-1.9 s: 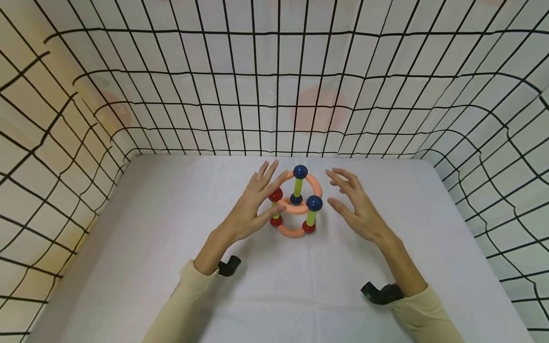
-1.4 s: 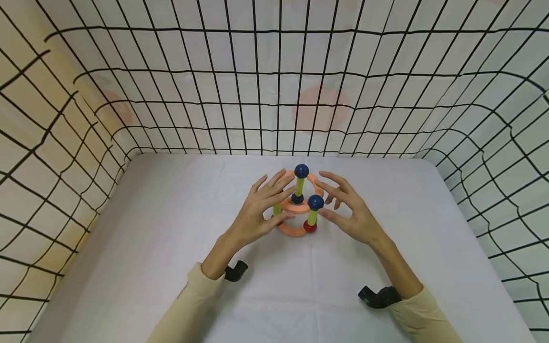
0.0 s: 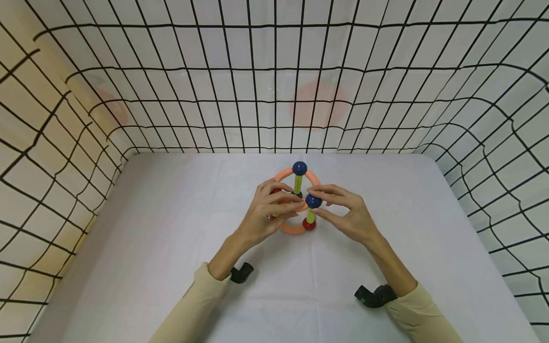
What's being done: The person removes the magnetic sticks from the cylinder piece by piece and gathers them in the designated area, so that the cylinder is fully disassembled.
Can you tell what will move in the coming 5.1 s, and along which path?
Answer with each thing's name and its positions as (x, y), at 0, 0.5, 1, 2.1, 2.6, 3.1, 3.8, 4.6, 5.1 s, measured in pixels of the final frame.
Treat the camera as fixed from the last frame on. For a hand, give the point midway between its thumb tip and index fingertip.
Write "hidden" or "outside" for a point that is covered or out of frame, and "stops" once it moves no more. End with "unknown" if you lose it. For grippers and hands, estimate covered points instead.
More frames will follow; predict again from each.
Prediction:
curved orange magnetic stick: (294, 207) (294, 206) (294, 207) hidden hidden hidden (276, 206) stops
left hand: (304, 210) (303, 210) (302, 209) (298, 209) (298, 207) (294, 203) (282, 191) (279, 189) (269, 201)
right hand: (316, 203) (316, 203) (315, 204) (315, 202) (316, 202) (317, 201) (318, 201) (320, 200) (330, 193)

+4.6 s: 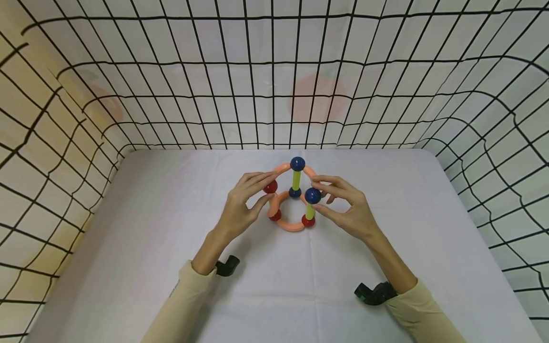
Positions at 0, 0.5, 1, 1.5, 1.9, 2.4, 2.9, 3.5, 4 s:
curved orange magnetic stick: (274, 204) (274, 204) (274, 204) (276, 207) (285, 212) (298, 213) (299, 213) (301, 213) (306, 207)
red magnetic ball: (270, 186) (270, 186) (270, 186) (269, 188) (275, 197) (286, 200) stops
left hand: (277, 186) (268, 198) (274, 210) (274, 212) (279, 218) (285, 226) (271, 189) (297, 204) (297, 204)
right hand: (319, 197) (330, 190) (318, 223) (315, 219) (319, 212) (324, 202) (331, 197) (302, 209) (309, 207)

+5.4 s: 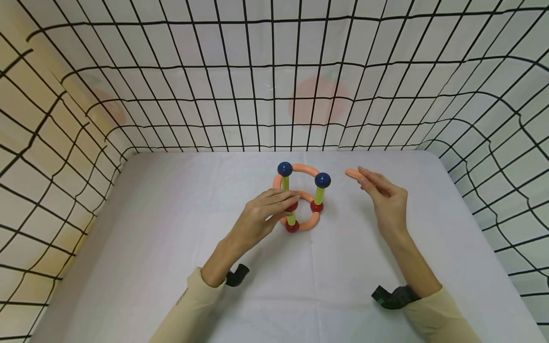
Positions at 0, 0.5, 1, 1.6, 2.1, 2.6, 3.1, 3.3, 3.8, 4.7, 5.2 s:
curved orange magnetic stick: (356, 175) (366, 180) (366, 188) (366, 190) stops
left hand: (298, 206) (298, 206) (299, 206) (299, 206) (298, 207) (274, 190) (278, 211) (281, 209) (285, 209) (285, 214) (289, 221)
right hand: (363, 174) (367, 178) (367, 184) (369, 187) (373, 184) (380, 168) (332, 214) (323, 219) (316, 218) (317, 217) (319, 211)

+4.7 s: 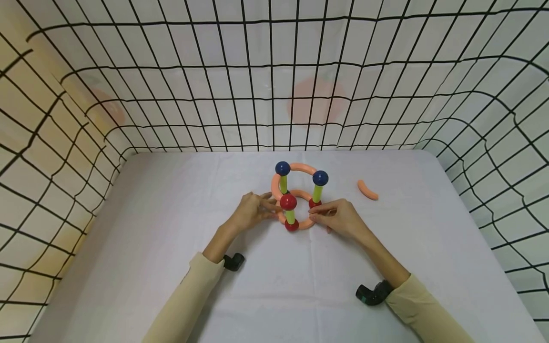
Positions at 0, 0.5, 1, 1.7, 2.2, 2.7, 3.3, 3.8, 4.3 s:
red magnetic ball: (288, 202) (298, 204) (310, 205) (314, 205) stops
left hand: (283, 213) (287, 220) (294, 234) (269, 191) (301, 202) stops
right hand: (314, 216) (317, 210) (320, 204) (327, 188) (317, 199) (313, 207) stops

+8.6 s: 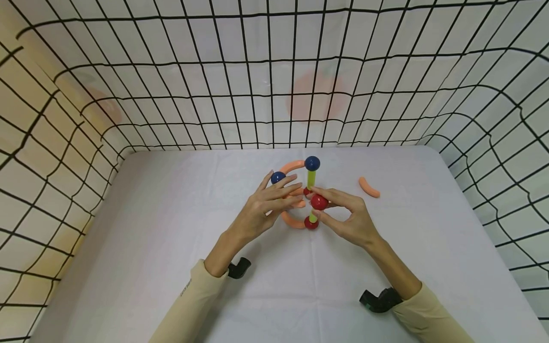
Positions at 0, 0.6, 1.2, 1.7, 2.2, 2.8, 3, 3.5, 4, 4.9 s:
red magnetic ball: (319, 201) (319, 201) (318, 199) (320, 199) (318, 199) (319, 199) (321, 199) (321, 200) (322, 200) (344, 180)
left hand: (301, 204) (301, 203) (300, 201) (300, 200) (307, 200) (320, 201) stops
right hand: (317, 202) (318, 200) (317, 200) (320, 200) (322, 200) (326, 202) (326, 202) (326, 203) (326, 203) (350, 183)

